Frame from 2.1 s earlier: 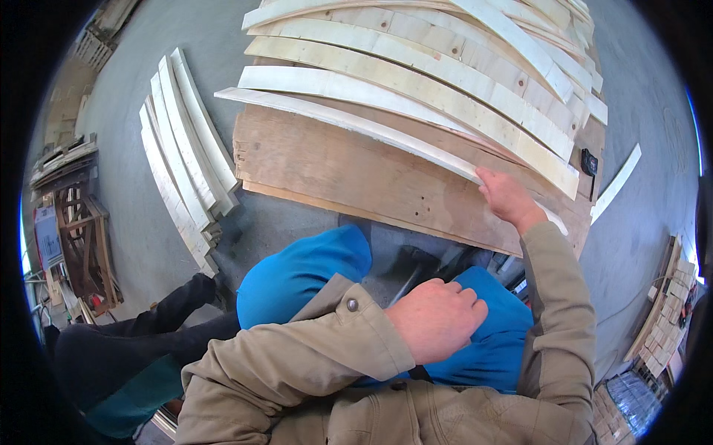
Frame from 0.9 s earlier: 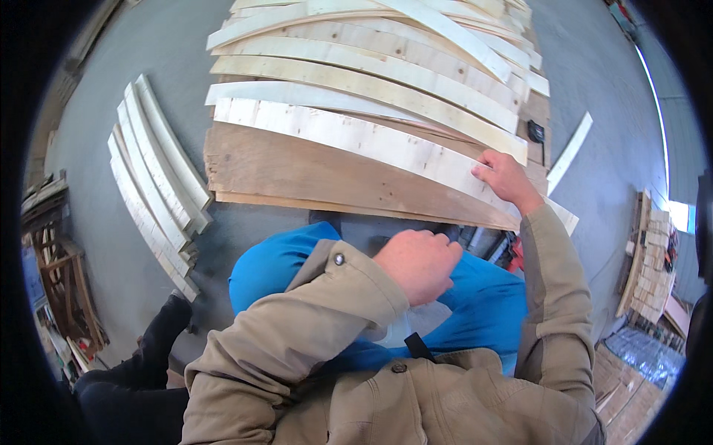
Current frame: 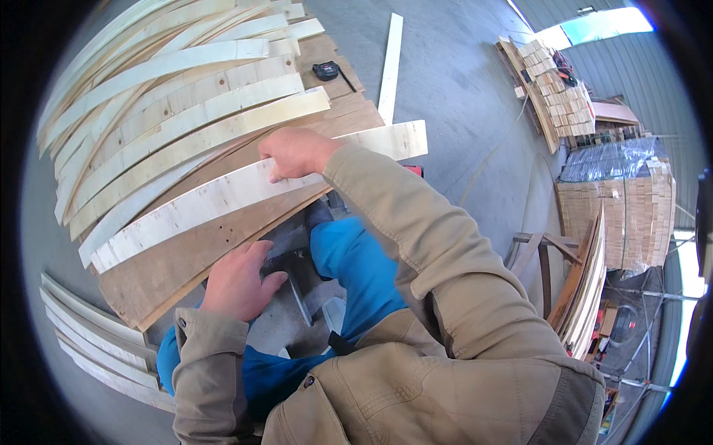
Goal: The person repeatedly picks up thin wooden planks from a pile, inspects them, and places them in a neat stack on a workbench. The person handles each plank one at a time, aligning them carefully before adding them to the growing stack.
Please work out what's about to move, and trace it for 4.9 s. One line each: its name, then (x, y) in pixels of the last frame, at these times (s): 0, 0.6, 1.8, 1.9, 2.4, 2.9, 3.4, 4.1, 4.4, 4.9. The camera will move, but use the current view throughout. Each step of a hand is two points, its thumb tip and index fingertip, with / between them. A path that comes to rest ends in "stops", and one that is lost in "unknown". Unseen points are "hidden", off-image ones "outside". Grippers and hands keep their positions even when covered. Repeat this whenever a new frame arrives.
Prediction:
pale wooden plank with knots: (262, 181) (219, 196) (154, 224) (154, 226) (176, 227) (199, 215) (192, 216) (163, 222) (159, 220) (147, 226)
left hand: (280, 278)/(268, 247) (279, 271)/(263, 250) (96, 258)/(100, 242) (93, 261)/(99, 247) (77, 287)/(80, 270) (78, 282)/(80, 269) (92, 273)/(87, 264) (85, 278)/(84, 268) (72, 281)/(81, 264) (72, 308)/(63, 271)
right hand: (273, 180)/(273, 165) (290, 168)/(296, 156) (349, 168)/(349, 157) (350, 168)/(351, 157) (350, 170)/(351, 158) (352, 170)/(354, 157) (356, 169)/(355, 154) (360, 152)/(366, 141) (360, 146)/(369, 134) (354, 138)/(325, 113)

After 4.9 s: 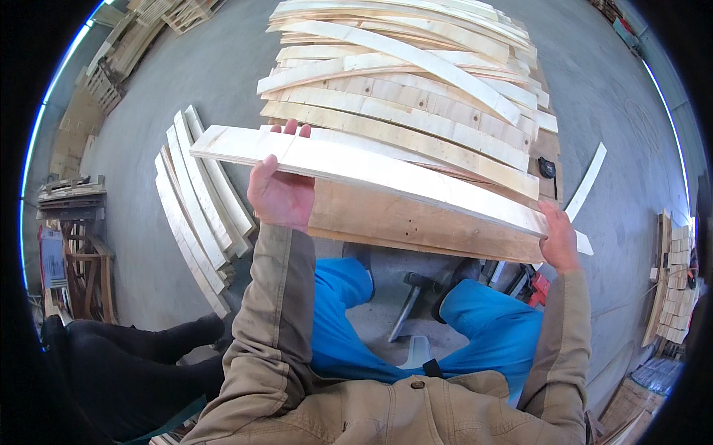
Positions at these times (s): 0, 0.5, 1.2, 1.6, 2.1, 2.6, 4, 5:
pale wooden plank with knots: (390, 174) (391, 169) (418, 175) (450, 183) (469, 190) (475, 190) (463, 217) (432, 215)
left hand: (271, 154)/(279, 125) (274, 154)/(287, 128) (282, 154)/(281, 143) (248, 154)/(255, 148) (246, 147)/(253, 146) (259, 149)/(266, 146) (291, 153)/(288, 150) (407, 212)/(402, 195)
right hand: (545, 235)/(542, 204) (537, 241)/(541, 207) (544, 238)/(551, 206) (548, 235)/(553, 207) (548, 230)/(553, 206) (547, 233)/(549, 206) (498, 244)/(500, 221) (475, 250)/(481, 219)

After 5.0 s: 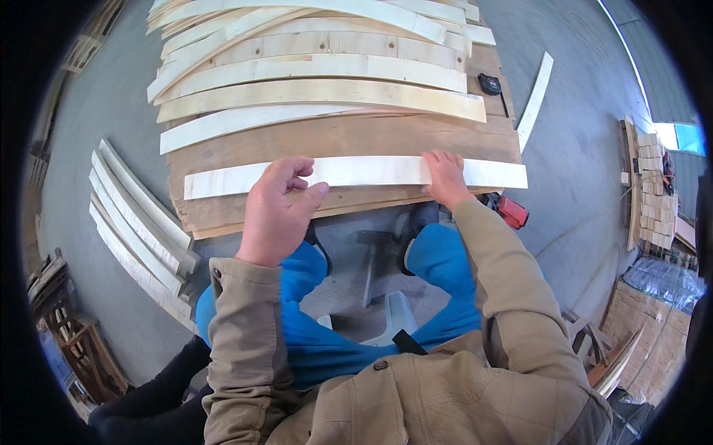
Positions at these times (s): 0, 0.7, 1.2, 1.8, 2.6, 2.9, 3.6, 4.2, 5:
pale wooden plank with knots: (362, 170) (357, 175) (347, 176) (347, 176) (347, 176) (347, 176) (365, 170) (355, 162) (345, 178)
yellowish wooden plank: (323, 91) (323, 91) (323, 91) (323, 96) (314, 117) (339, 120) (354, 123) (346, 120) (328, 118)
left hand: (320, 187)/(310, 166) (329, 198)/(319, 172) (341, 216)/(332, 186) (356, 221)/(348, 192) (331, 197)/(317, 177) (321, 201)/(315, 172) (320, 187)/(326, 170) (317, 170)/(325, 161) (326, 192)/(328, 184)
right hand: (426, 191)/(424, 156) (424, 195)/(422, 157) (428, 148)/(435, 116) (445, 114)/(441, 109) (473, 162)/(470, 156) (476, 156)/(475, 152) stops

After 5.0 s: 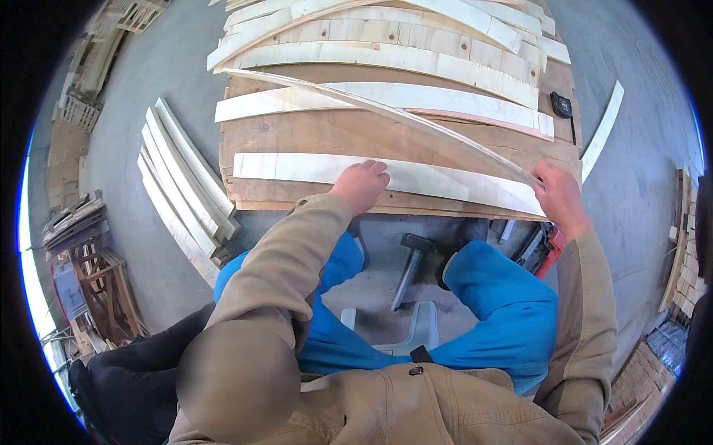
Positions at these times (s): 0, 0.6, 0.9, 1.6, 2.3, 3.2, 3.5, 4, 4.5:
pale wooden plank with knots: (399, 177) (389, 175) (389, 175) (429, 178) (437, 162) (401, 160) (405, 164) (404, 176) (407, 171)
yellowish wooden plank: (390, 112) (382, 119) (371, 119) (490, 155) (508, 144) (397, 103) (401, 105) (396, 101) (389, 113)
left hand: (377, 188)/(381, 180) (343, 121)/(336, 88) (351, 115)/(348, 93) (370, 188)/(388, 164) (369, 156)/(379, 149) (375, 165)/(390, 153) (374, 168)/(389, 158) (378, 190)/(388, 180) (358, 124)/(359, 126)
right hand: (537, 183)/(538, 177) (542, 189)/(541, 184) (540, 189)/(539, 184) (542, 183)/(542, 177) (559, 165)/(559, 157) (572, 174)/(573, 165) (569, 175)/(570, 166) (566, 179)/(569, 170) (573, 187)/(575, 180)

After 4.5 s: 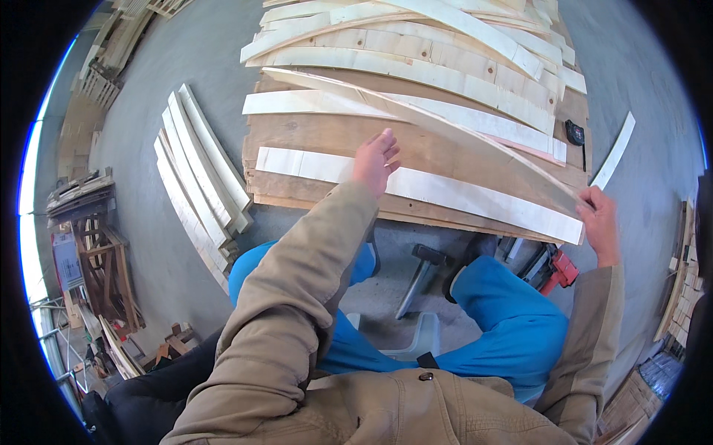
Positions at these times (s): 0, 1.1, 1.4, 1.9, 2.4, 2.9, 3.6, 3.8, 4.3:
yellowish wooden plank: (437, 122) (434, 152) (436, 147) (420, 187) (422, 193) (426, 190) (453, 198) stops
left hand: (387, 132)/(385, 135) (365, 140)/(374, 139) (349, 122)/(369, 126) (364, 185)/(371, 183) (373, 193)/(376, 194) (374, 189)/(374, 194) (376, 193)/(387, 161) stops
right hand: (581, 209)/(583, 203) (572, 218)/(574, 217) (574, 212)/(576, 212) (559, 221)/(560, 218) (550, 222)/(550, 219) (543, 225)/(553, 194) (560, 242)/(570, 234) (564, 238)/(572, 232) (571, 237)/(573, 235)

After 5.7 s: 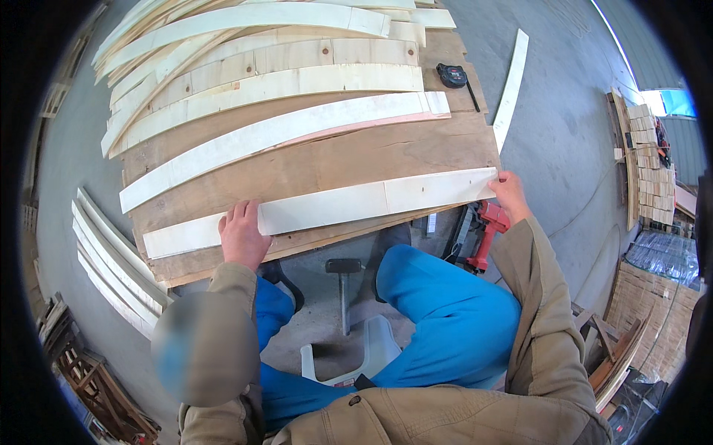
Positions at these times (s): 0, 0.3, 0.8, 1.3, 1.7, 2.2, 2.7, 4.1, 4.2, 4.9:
yellowish wooden plank: (329, 206) (330, 206) (332, 206) (314, 216) stops
white wooden plank: (284, 128) (284, 128) (284, 128) (284, 128) (290, 142) (290, 151) (278, 156) (297, 149) (294, 150) (285, 137)
left hand: (266, 235)/(257, 203) (265, 236)/(258, 204) (263, 237)/(257, 202) (238, 153)/(227, 122) (234, 163)/(229, 153) (222, 176)/(220, 171) (221, 178)/(219, 176) (204, 178)/(203, 174) (209, 178)/(207, 171) (215, 195)/(208, 164)
right hand: (488, 182)/(492, 177) (489, 181)/(493, 177) (486, 182)/(490, 179) (496, 172)/(505, 162) (501, 169)/(508, 159) (470, 151)/(473, 126) (409, 134)/(398, 120) (431, 134)/(433, 127) (432, 134)/(436, 126) (423, 114)/(431, 92)

